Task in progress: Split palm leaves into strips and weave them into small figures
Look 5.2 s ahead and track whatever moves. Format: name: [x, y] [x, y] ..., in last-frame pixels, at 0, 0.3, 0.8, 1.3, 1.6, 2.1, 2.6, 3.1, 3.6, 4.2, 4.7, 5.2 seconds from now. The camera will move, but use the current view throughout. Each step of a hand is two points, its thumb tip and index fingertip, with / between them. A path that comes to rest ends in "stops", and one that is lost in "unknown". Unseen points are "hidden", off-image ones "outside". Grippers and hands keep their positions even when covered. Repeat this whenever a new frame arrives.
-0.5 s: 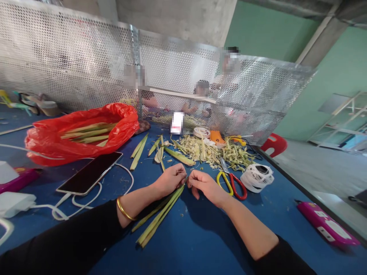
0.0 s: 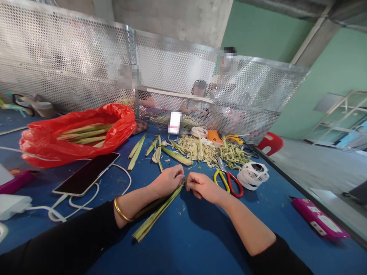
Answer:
bundle of green palm leaf strips: [158, 213] [159, 211] [158, 218] [160, 215] [162, 211] [161, 211] [160, 213] [159, 201] [160, 206] [161, 206] [161, 201] [162, 206]
left hand: [184, 177]/[182, 180] [186, 177]/[183, 181] [188, 184]/[185, 186] [189, 180]/[185, 181] [188, 176]/[182, 177] [185, 179]/[181, 179] [187, 182]/[183, 180] [184, 182]/[182, 182] [179, 178]/[181, 180] [183, 175]/[182, 178] [181, 176]/[177, 179] [187, 171]/[182, 175]
right hand: [187, 184]/[190, 188] [188, 178]/[190, 182] [190, 175]/[189, 174] [186, 181]/[188, 184] [189, 177]/[190, 180] [187, 187]/[190, 191] [190, 181]/[184, 172] [189, 183]/[184, 178] [188, 182]/[183, 177] [189, 177]/[187, 179] [190, 176]/[192, 181] [188, 176]/[192, 181]

